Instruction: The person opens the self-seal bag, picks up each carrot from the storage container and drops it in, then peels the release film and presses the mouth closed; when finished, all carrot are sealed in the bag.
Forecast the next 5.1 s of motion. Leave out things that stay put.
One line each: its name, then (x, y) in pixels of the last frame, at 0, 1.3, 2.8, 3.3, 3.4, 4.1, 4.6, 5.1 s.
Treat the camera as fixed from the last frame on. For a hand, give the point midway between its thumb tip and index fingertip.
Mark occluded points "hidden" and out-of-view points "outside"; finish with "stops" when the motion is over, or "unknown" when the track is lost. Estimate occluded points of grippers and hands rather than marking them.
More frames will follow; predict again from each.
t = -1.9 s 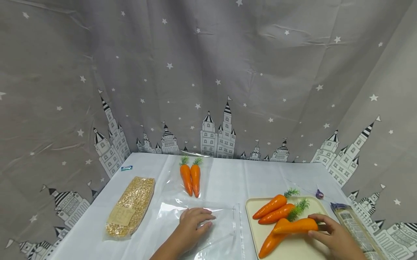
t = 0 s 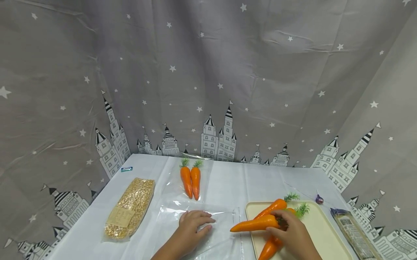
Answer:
orange carrot with green top: (258, 224) (222, 231) (208, 246) stops
right hand: (258, 219) (221, 226) (212, 245) (211, 246) (211, 245) (224, 230) (251, 220) (273, 219)

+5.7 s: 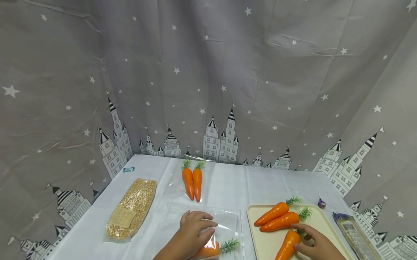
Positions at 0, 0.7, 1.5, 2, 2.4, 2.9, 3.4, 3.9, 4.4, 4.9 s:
orange carrot with green top: (288, 246) (286, 248) (282, 247) (282, 244) (282, 238) (279, 235) (274, 228) (269, 225) (260, 225) (247, 224)
right hand: (283, 233) (283, 238) (282, 240) (284, 239) (284, 235) (282, 233) (278, 227) (273, 225) (265, 224) (251, 223)

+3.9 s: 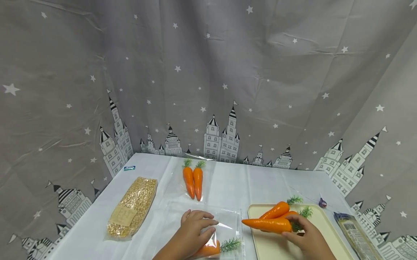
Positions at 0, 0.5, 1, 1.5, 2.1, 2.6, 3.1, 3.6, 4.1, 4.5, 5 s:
orange carrot with green top: (270, 225) (262, 225) (249, 223) (238, 222) (230, 221) (225, 220) (222, 221) (221, 223) (220, 226) (216, 225) (214, 225)
right hand: (274, 224) (265, 223) (252, 222) (241, 220) (232, 219) (224, 218) (218, 220) (218, 223) (219, 224) (229, 217) (231, 234)

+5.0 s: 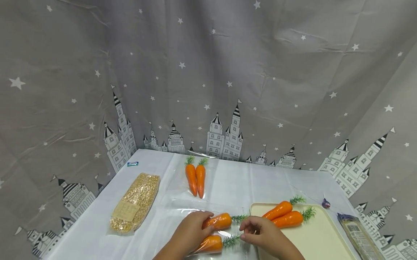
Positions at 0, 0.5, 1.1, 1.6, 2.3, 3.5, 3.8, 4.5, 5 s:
orange carrot with green top: (209, 245) (210, 244) (207, 241) (209, 233) (222, 235) (225, 237) (226, 231) (236, 220) (243, 221)
orange carrot with green top: (216, 223) (216, 219) (214, 218) (213, 214) (217, 216) (213, 225) (214, 216) (220, 218) (225, 217)
clear self-seal plastic bag: (211, 234) (211, 233) (210, 230) (212, 229) (220, 232) (219, 234) (220, 231) (226, 220) (231, 215)
left hand: (207, 223) (209, 217) (194, 210) (190, 210) (193, 217) (193, 216) (193, 208) (194, 199) (195, 196)
right hand: (233, 232) (222, 259) (221, 244) (237, 231) (246, 220) (244, 223) (246, 216) (258, 201) (268, 195)

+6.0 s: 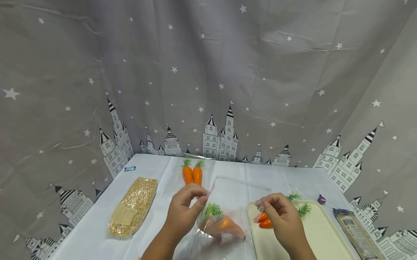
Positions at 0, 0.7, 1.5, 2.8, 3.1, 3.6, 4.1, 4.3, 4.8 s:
clear self-seal plastic bag: (228, 217) (227, 214) (212, 231) (214, 229) (214, 229) (214, 230) (216, 225) stops
left hand: (200, 194) (200, 181) (203, 184) (207, 191) stops
right hand: (256, 202) (258, 195) (202, 192) (206, 189) (207, 188) (210, 188) (214, 187) (211, 189) (211, 189)

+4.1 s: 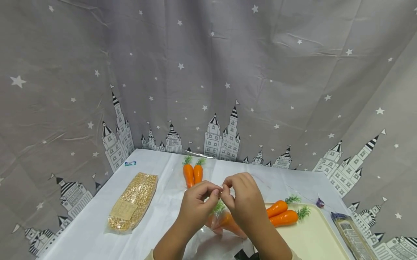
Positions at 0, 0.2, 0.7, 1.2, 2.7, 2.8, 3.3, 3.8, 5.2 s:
clear self-seal plastic bag: (220, 224) (220, 224) (220, 224) (223, 219) (227, 216) stops
thin clear release film strip: hidden hidden hidden (225, 187) (242, 184) (243, 184) (244, 185) (248, 184) (257, 184)
left hand: (213, 191) (214, 191) (214, 191) (211, 191) (199, 182) (198, 182) (196, 181) (195, 180) (191, 180)
right hand: (219, 185) (216, 187) (216, 188) (223, 184) (261, 174) (264, 173) (275, 172) (290, 170) (324, 179)

